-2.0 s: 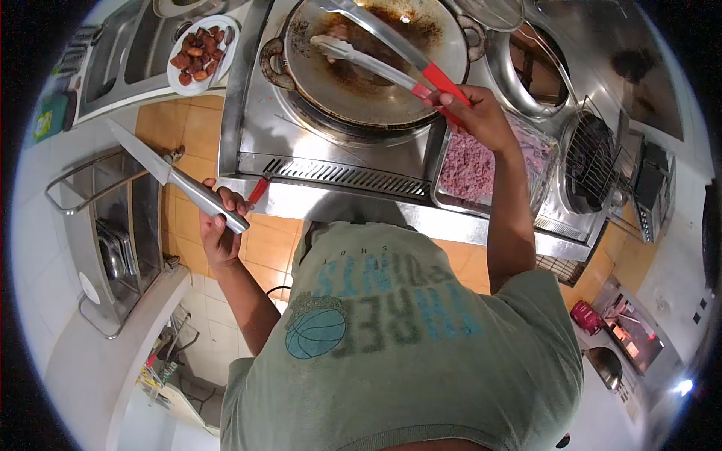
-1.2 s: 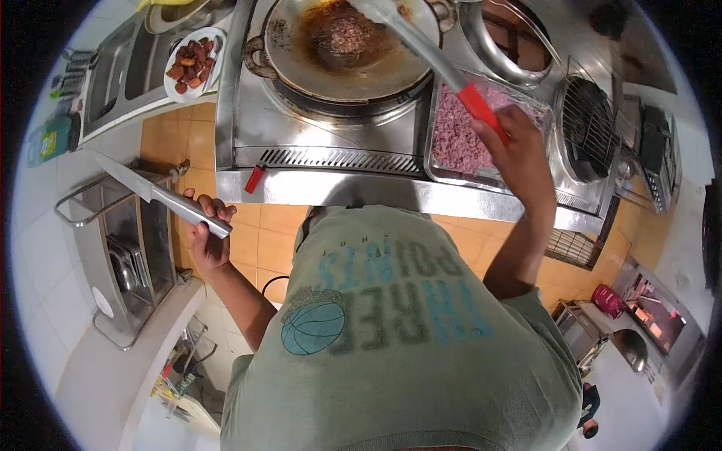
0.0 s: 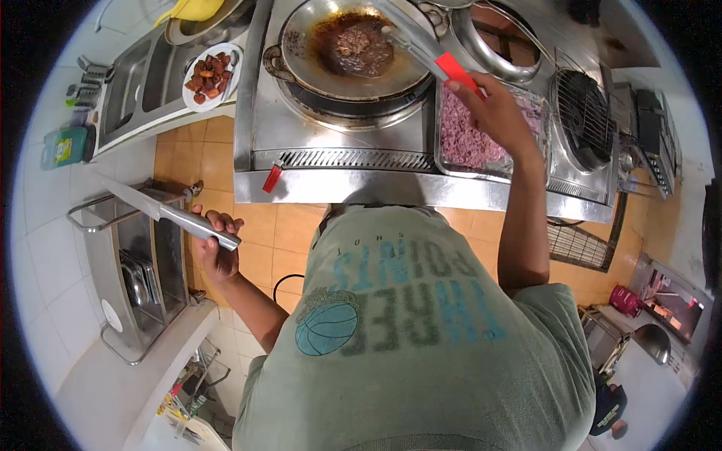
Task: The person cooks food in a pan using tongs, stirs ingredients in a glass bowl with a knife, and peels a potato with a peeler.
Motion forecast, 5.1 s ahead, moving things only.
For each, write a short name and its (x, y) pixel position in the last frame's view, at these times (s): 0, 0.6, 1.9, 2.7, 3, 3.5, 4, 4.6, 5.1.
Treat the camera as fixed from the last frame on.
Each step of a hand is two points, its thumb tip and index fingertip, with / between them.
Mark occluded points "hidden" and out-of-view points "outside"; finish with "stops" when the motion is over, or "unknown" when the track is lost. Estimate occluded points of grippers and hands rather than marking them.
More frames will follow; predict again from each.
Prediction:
steel chef's knife: (157, 210) (165, 215) (176, 149) (178, 152) (185, 142) (186, 137) (176, 156) (340, 105) (462, 134)
red-handled metal tongs: (426, 51) (402, 48) (365, 9) (381, 1) outside outside outside (596, 196) (602, 208)
browned fried patty: (351, 43) (351, 43) (318, 15) (331, 6) outside outside stops
left hand: (214, 242)/(199, 206) (220, 246)/(208, 209) (222, 189)/(218, 158) (225, 191)/(220, 161) (232, 184)/(229, 154) (234, 178)/(231, 149) (231, 197)/(224, 163) (360, 192)/(360, 157) (475, 209)/(459, 174)
right hand: (452, 82)/(458, 91) (423, 50)/(431, 84) (396, 57)/(398, 72) (402, 53)/(400, 67) (483, 25)/(480, 39) outside/(504, 13) outside/(506, 16) (557, 226)/(562, 221) (561, 229)/(578, 226)

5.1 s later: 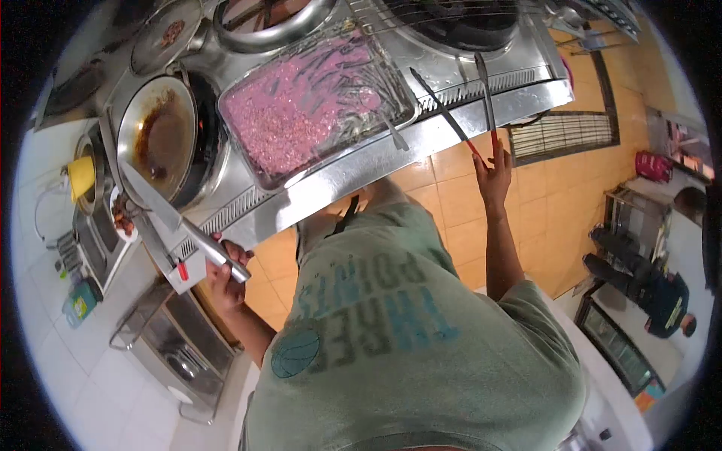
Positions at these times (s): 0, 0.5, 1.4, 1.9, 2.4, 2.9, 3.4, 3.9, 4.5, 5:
steel chef's knife: (177, 221) (224, 226) (225, 215) (215, 219) (213, 224) (209, 227) (206, 225) (209, 221) stops
metal spoon: (389, 125) (389, 125) (333, 147) (322, 139) (321, 140) (174, 126) (159, 133) stops
dollop of pink mixture: hidden hidden hidden hidden (305, 141) (166, 125) (158, 132) stops
left hand: (228, 267)/(220, 233) (281, 254)/(270, 232) (262, 244)/(261, 244) (250, 246)/(250, 246) stops
right hand: (475, 154)/(501, 137) (474, 154)/(500, 130) (341, 164)/(339, 152) (339, 142)/(335, 141) (337, 139)/(327, 144) (187, 120)/(184, 124) (167, 132)/(167, 129) (177, 131)/(175, 126) (169, 139)/(169, 135) (169, 134)/(169, 130)

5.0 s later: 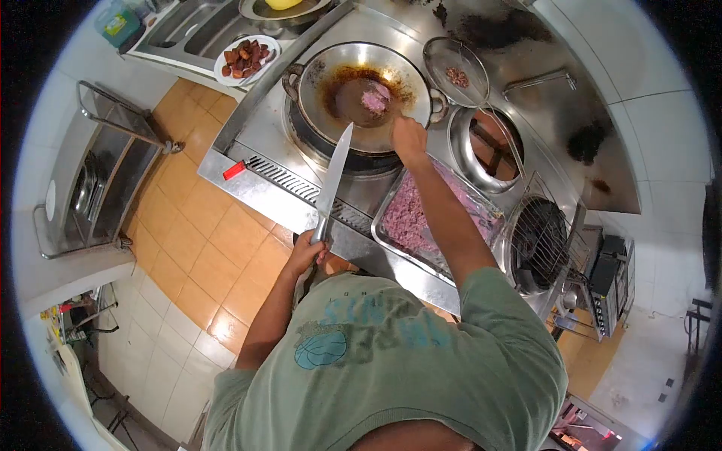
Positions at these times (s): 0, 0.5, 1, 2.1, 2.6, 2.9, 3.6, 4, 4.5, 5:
steel chef's knife: (328, 194) (341, 199) (296, 189) (289, 186) (323, 252) (284, 339) outside outside outside outside
metal spoon: (387, 110) (385, 113) (387, 115) (463, 235) (442, 269) (442, 269) hidden hidden hidden hidden
left hand: (323, 245)/(327, 243) (324, 247)/(323, 248) (298, 241)/(300, 241) (292, 243)/(290, 242) (342, 304)/(338, 304) (319, 363)/(319, 364) outside outside outside outside
right hand: (398, 124)/(398, 119) (395, 128)/(395, 120) (399, 132)/(398, 129) (463, 249)/(466, 240) (459, 295)/(471, 274) (399, 336)/(396, 298) (297, 418)/(281, 409) outside/(287, 441) outside outside

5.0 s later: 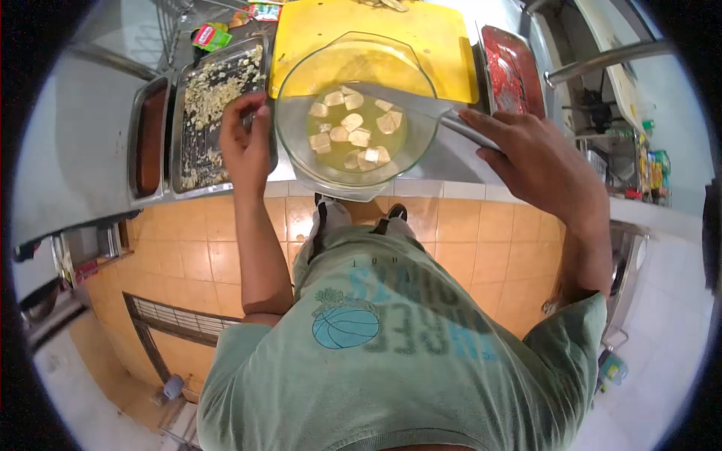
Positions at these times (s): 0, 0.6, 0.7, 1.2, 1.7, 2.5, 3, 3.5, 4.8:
steel chef's knife: (434, 110) (351, 139) (355, 153) (383, 101) (425, 126) (418, 92) (423, 116) (401, 151) (431, 123)
left hand: (266, 108)/(260, 96) (297, 80)/(287, 48) stops
right hand: (492, 154)/(471, 116) (397, 170)/(386, 147) (404, 183)/(394, 162) (419, 126)/(405, 109) (461, 146)/(460, 148) (446, 115)/(436, 106) (459, 145)/(459, 141) (454, 179)/(439, 168) (477, 142)/(458, 129)

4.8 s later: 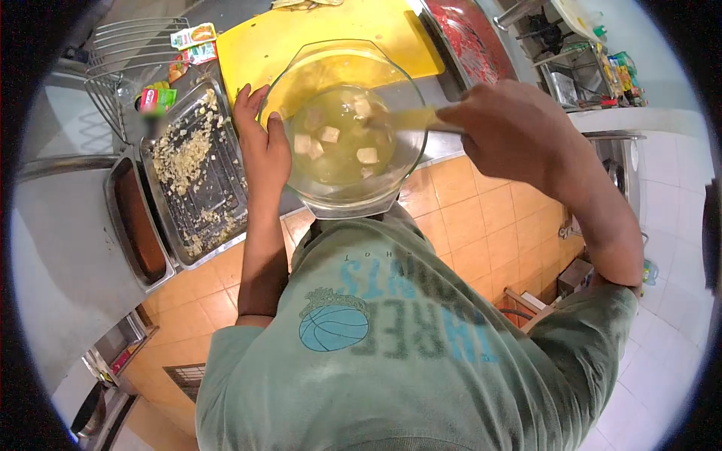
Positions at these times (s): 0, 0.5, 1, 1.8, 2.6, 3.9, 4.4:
steel chef's knife: (429, 120) (433, 148) (405, 154) (431, 116) (411, 161) (409, 105) (416, 116)
right hand: (479, 127)/(455, 118) (483, 153)/(464, 144) (460, 162)/(434, 150) (470, 140)/(460, 132) (463, 176)/(443, 164) (446, 130)/(449, 126) (456, 133)/(445, 126)

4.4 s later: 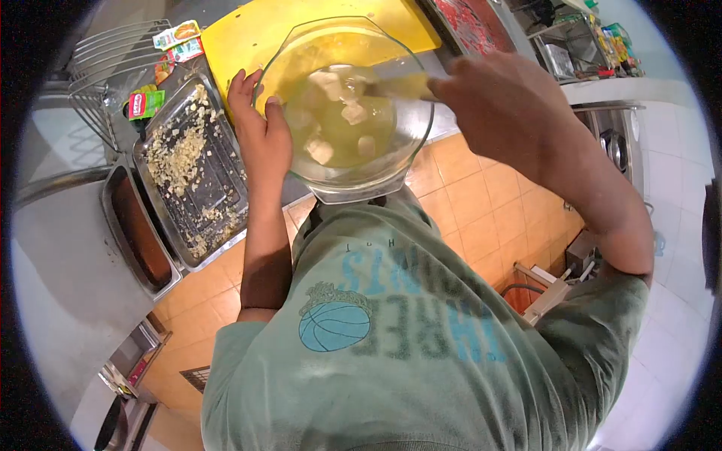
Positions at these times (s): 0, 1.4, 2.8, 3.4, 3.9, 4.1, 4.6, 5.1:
steel chef's knife: (423, 87) (451, 118) (439, 182) (443, 152) (409, 104) (402, 151) (399, 154) (414, 162)
glass bowl of banana pieces: (344, 108) (341, 108) (333, 84) (329, 89) (340, 107) stops
left hand: (269, 102)/(246, 72) (253, 101)/(238, 79) (257, 103)/(244, 99) (254, 107)/(247, 96) (256, 110)/(256, 88) stops
right hand: (468, 103)/(455, 96) (530, 159)/(496, 125) (507, 183)/(498, 162) (512, 194)/(500, 152) (485, 151)/(446, 115) (485, 184)/(444, 158) (488, 176)/(442, 155) (499, 176)/(459, 164)

